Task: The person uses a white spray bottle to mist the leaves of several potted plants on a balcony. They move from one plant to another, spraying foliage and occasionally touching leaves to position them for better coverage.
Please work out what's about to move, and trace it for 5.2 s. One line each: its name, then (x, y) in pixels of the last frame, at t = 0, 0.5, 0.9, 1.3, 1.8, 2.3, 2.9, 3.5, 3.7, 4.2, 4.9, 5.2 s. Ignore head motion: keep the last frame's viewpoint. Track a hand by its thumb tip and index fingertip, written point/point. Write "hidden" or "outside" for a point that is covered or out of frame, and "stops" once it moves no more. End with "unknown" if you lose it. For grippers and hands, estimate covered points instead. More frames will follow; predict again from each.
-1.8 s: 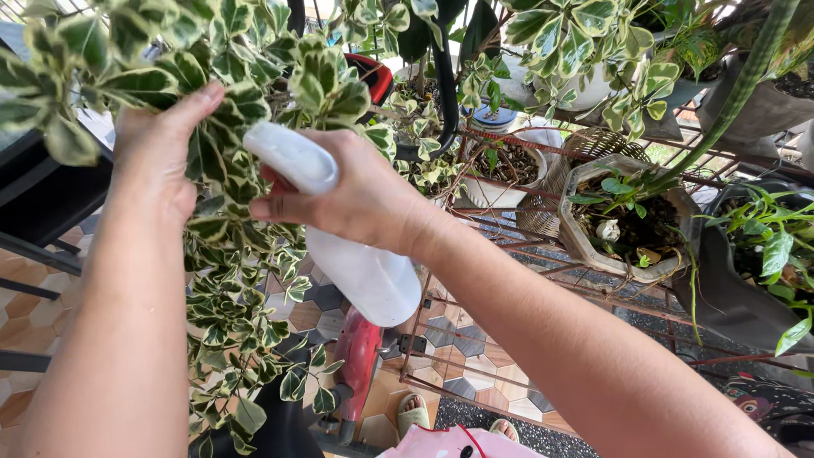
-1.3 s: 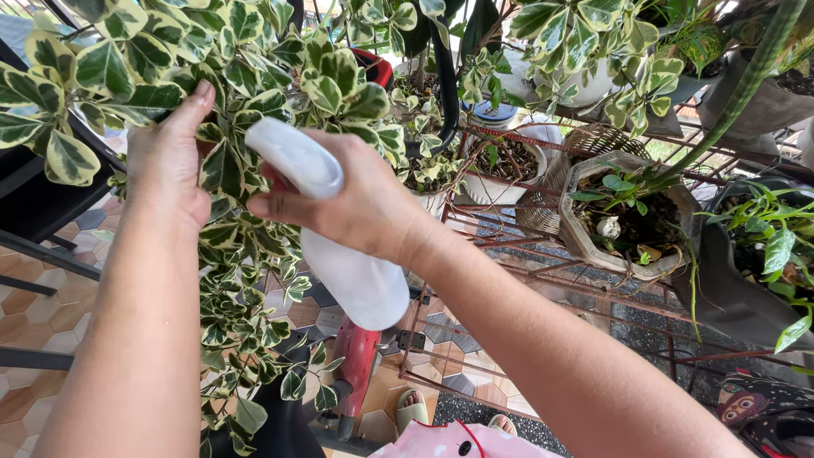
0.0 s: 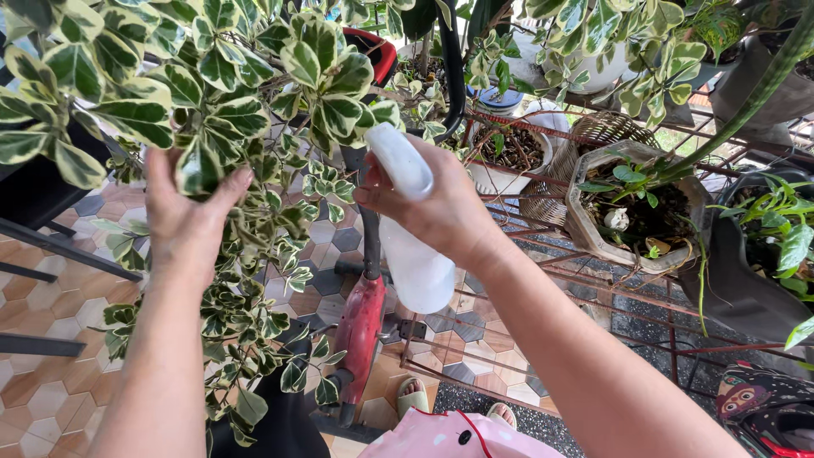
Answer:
white spray bottle: (410, 232) (361, 334) (350, 355) (360, 359) (385, 340) (485, 275) (563, 270) (604, 257) (618, 253) (633, 267) (675, 270) (699, 259)
left hand: (249, 170)/(174, 121) (278, 246)/(231, 221) (284, 282)/(232, 235) (289, 304)/(232, 241) (281, 268)/(259, 252) (359, 158)/(370, 157) (463, 137)/(458, 125) (509, 132)/(505, 129) (525, 133)/(518, 130) (547, 125)/(547, 125) (587, 128)/(584, 119) (627, 121)/(623, 115)
right hand: (350, 199)/(370, 174) (304, 338)/(307, 297) (301, 368)/(311, 327) (308, 368)/(294, 302) (333, 328)/(345, 293) (438, 224)/(458, 212) (524, 203)/(541, 201) (568, 200)/(584, 179) (585, 191)/(599, 186) (592, 209)/(604, 196) (627, 200)/(638, 192) (661, 183)/(674, 188)

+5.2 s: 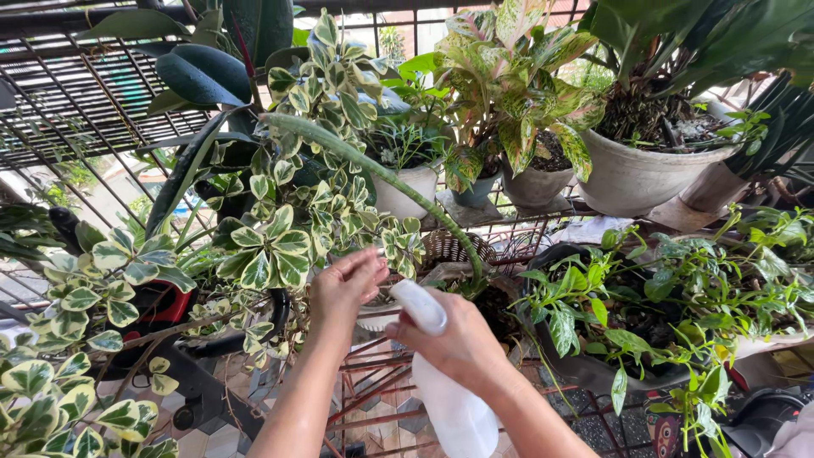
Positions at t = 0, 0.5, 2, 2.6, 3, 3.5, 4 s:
white spray bottle: (445, 382) (425, 331) (535, 391) (531, 380) (540, 396) (554, 417) (560, 437)
left hand: (372, 265)/(374, 255) (284, 236)/(232, 258) (443, 234)/(433, 220) (446, 237)/(441, 229) stops
right hand: (389, 332)/(409, 323) (365, 292)/(382, 275) (500, 326)/(511, 328) (486, 333)/(495, 308) (500, 344)/(512, 325) (514, 359)/(525, 348) (518, 374)/(529, 368)

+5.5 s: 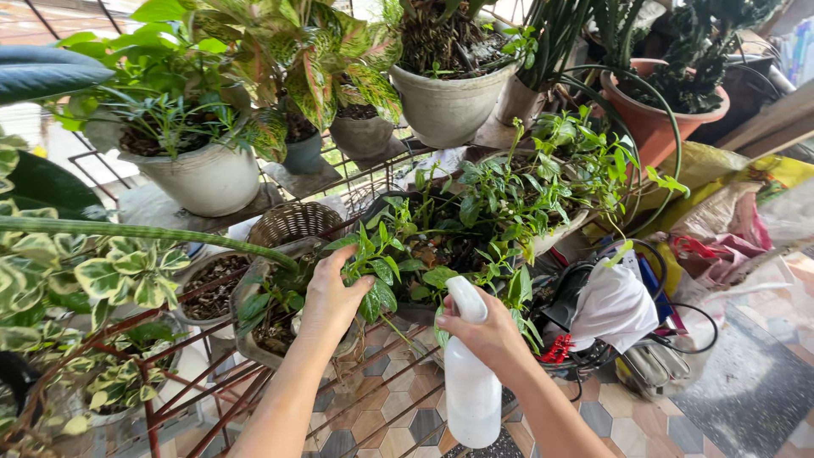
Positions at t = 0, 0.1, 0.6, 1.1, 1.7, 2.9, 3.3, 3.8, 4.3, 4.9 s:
white spray bottle: (471, 371) (479, 369) (479, 363) (509, 338) (452, 333) (500, 319) (470, 315) (504, 306) (513, 295) (536, 322)
left hand: (371, 279)/(351, 246) (374, 278)/(363, 253) (375, 268)/(373, 259) (367, 262)/(359, 251) (362, 249)/(360, 245) (372, 246)/(373, 242) (376, 250)/(374, 245) (347, 244)/(341, 231) (406, 221)/(410, 202) (442, 254)/(440, 237)
right hand: (441, 320)/(447, 309) (448, 322)/(455, 307) (464, 311)/(469, 302) (477, 293)/(484, 288) (406, 314)/(408, 298) (458, 301)/(447, 274) (417, 290)/(425, 280) (441, 277)/(453, 273) (472, 269)/(469, 249) (489, 295)/(492, 283)

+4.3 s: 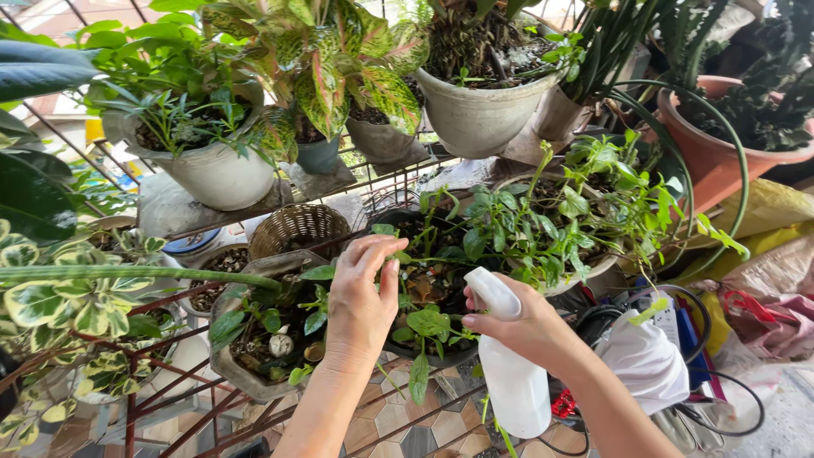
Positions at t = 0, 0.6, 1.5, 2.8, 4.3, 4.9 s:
white spray bottle: (509, 361) (532, 400) (506, 342) (500, 368) (594, 342) (611, 343)
left hand: (392, 262)/(399, 242) (438, 292)/(439, 271) (375, 241)/(332, 240) (395, 250)/(394, 235) (494, 236)/(473, 209) (517, 245)/(502, 211)
right hand: (465, 323)/(466, 297) (480, 357)/(487, 342) (457, 307)/(461, 292) (454, 344)/(450, 310) (555, 305)/(556, 272) (575, 304)/(575, 273)

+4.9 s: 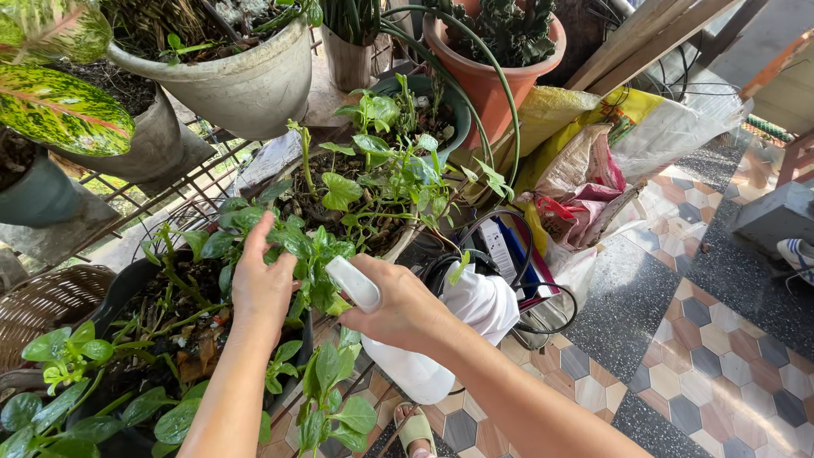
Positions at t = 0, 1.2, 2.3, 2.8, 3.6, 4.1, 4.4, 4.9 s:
white spray bottle: (394, 343) (419, 335) (447, 277) (419, 304) (410, 340) (391, 340) (377, 358) (400, 345)
left hand: (292, 254)/(268, 215) (319, 225)/(320, 223) (332, 234)/(314, 215) (320, 230)/(302, 214) (305, 227)/(266, 210) (250, 264)/(243, 260) (259, 266)/(267, 250) (285, 252)/(273, 237)
right hand: (345, 318)/(345, 275) (374, 310)/(377, 282) (404, 229)/(418, 228) (364, 272)/(377, 262) (356, 324)/(350, 288) (339, 326)/(333, 291) (311, 343)/(324, 324) (339, 333)/(342, 286)

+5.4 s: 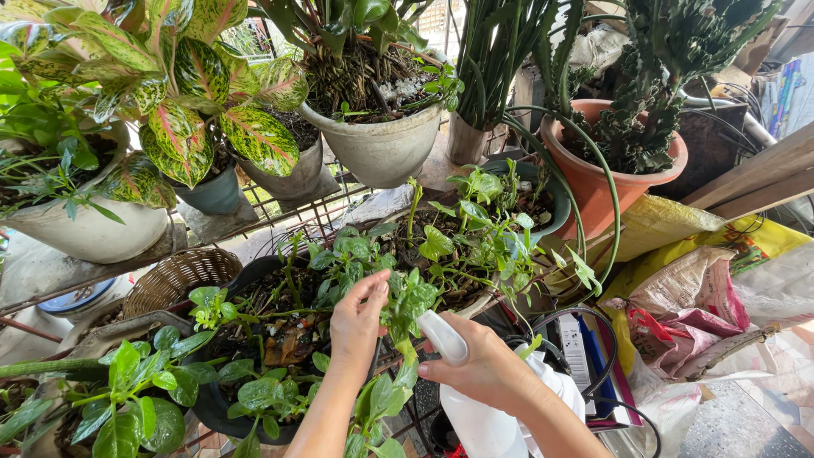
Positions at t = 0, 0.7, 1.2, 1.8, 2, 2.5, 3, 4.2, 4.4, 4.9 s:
white spray bottle: (471, 399) (461, 378) (463, 383) (459, 388) (456, 388) (449, 401) (436, 404) (347, 433) (340, 435) (352, 453)
left hand: (384, 286)/(388, 273) (393, 290)/(376, 268) (382, 273)/(379, 269) (380, 274)/(383, 270) (379, 275)/(383, 269) (375, 280)/(378, 274) (353, 290)/(358, 285) (252, 329)/(224, 316) (258, 324)/(244, 309) (247, 331)/(235, 320)
right hand: (422, 371)/(427, 327) (419, 363)/(423, 330) (408, 346)/(423, 344) (409, 354)/(423, 338) (407, 354)/(417, 328) (408, 370)/(412, 349) (394, 376)/(399, 360) (304, 416)/(308, 389) (285, 412)/(305, 387) (299, 447)/(314, 422)

